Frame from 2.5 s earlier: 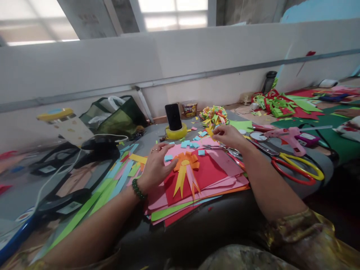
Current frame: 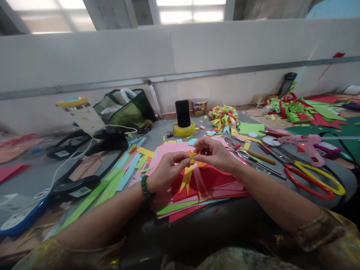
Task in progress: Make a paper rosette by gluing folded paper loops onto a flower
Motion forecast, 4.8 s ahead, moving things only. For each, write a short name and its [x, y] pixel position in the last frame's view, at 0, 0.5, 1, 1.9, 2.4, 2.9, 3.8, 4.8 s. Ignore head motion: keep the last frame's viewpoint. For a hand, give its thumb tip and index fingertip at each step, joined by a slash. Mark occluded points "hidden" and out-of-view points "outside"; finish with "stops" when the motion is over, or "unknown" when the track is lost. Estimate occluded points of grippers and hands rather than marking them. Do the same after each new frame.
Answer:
short yellow paper strip: [192, 157] [194, 157] [199, 165] [210, 174] [205, 181] [214, 179] [214, 179] [215, 170]
pink hot glue gun: [306, 144] [306, 144] [306, 144] [306, 144] [318, 137] [299, 147] [246, 174] [315, 142]
left hand: [193, 159]/[192, 166] [192, 165]/[193, 163] [200, 170]/[198, 168] [201, 175]/[204, 181] [206, 177]/[207, 186] [210, 183]/[210, 190] [210, 184]/[211, 190] [206, 171]/[214, 173]
right hand: [191, 159]/[195, 150] [193, 161]/[192, 150] [313, 155]/[317, 160] [286, 155]/[286, 160] [307, 143]/[324, 152] unknown

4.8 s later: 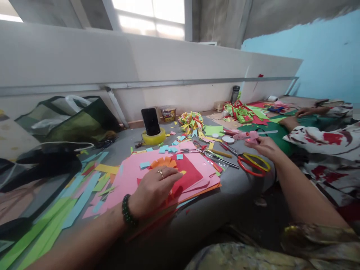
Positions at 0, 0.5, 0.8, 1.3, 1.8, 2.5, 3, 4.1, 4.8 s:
short yellow paper strip: [182, 173] [177, 167] [180, 174] [180, 173] [179, 174] [178, 177] [181, 181] [141, 153] hidden
left hand: [174, 176]/[182, 177] [171, 175]/[177, 178] [173, 186]/[180, 187] [179, 178]/[183, 178] [184, 177]/[173, 181] [184, 177]/[171, 175] [185, 181]/[175, 170] [138, 157]/[146, 154] [158, 173]/[158, 178]
right hand: [240, 141]/[250, 146] [238, 150]/[241, 156] [183, 177]/[182, 182] [182, 175]/[183, 179] [183, 175]/[182, 180] [184, 174]/[181, 177] [179, 176]/[181, 168] [198, 164]/[198, 169] [232, 145]/[235, 152]

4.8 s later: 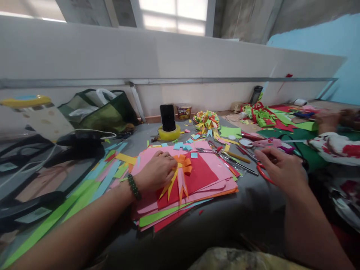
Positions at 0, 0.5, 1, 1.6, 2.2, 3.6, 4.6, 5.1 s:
orange paper rosette with ribbon tails: [180, 164] [179, 164] [177, 164] [175, 165] stops
pink hot glue gun: [274, 144] [286, 138] [298, 133] [206, 158] [196, 157] [196, 159] stops
left hand: [172, 169]/[172, 173] [166, 171]/[171, 178] [172, 185]/[169, 189] [172, 187]/[170, 191] [172, 188]/[172, 191] [172, 189]/[172, 191] stops

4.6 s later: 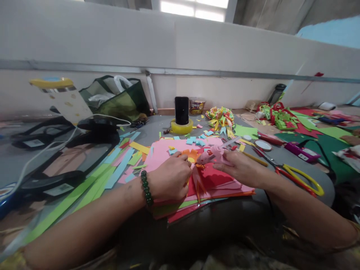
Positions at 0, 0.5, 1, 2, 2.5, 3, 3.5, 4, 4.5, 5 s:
pink hot glue gun: [215, 155] [217, 156] [279, 134] [290, 148] stops
light blue folded paper loop: [207, 151] [207, 151] [207, 151] [207, 151] [207, 151] [207, 151] [211, 156] [201, 157] [194, 155] [196, 159]
left hand: [185, 183]/[184, 184] [184, 185]/[184, 185] [183, 183]/[182, 187] [182, 182]/[182, 186] [184, 182]/[182, 186] [184, 182]/[182, 185] [183, 182]/[181, 186] [194, 159]/[189, 164] [200, 155]/[191, 164] [180, 173]/[181, 182]
right hand: [208, 162]/[219, 169] [212, 165]/[230, 172] [261, 142]/[273, 154] [275, 149]/[289, 157] [256, 153]/[256, 158] [208, 151]/[204, 150] [209, 154]/[207, 155] [193, 155]/[202, 153] [196, 162]/[198, 157] [195, 163]/[194, 161]

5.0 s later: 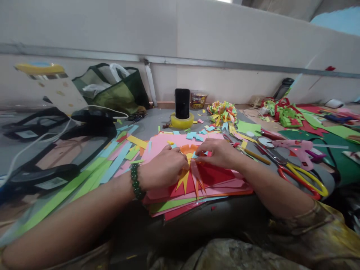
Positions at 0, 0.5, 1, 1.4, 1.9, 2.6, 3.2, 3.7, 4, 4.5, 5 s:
light blue folded paper loop: [196, 155] [194, 158] [197, 157] [197, 159] [195, 158] [196, 159] [197, 160] [198, 159] [198, 159] [198, 159] [198, 163]
right hand: [195, 159]/[194, 158] [195, 160]/[194, 161] [198, 160]/[194, 158] [201, 158]/[197, 162] [199, 158]/[198, 163] [206, 155]/[195, 160] [203, 155]/[195, 162] [204, 155]/[195, 162] [205, 154]/[196, 160] [204, 154]/[195, 160] [206, 151]/[200, 153]

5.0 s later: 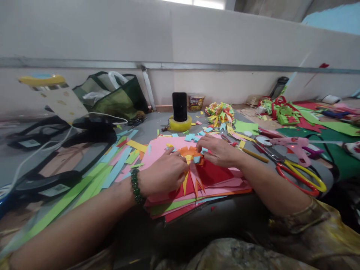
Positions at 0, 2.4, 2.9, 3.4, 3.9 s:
pink hot glue gun: [296, 146] hidden [216, 153] [214, 147] [213, 149]
left hand: [184, 174]/[181, 181] [193, 187]/[181, 186] [192, 185]/[181, 188] stops

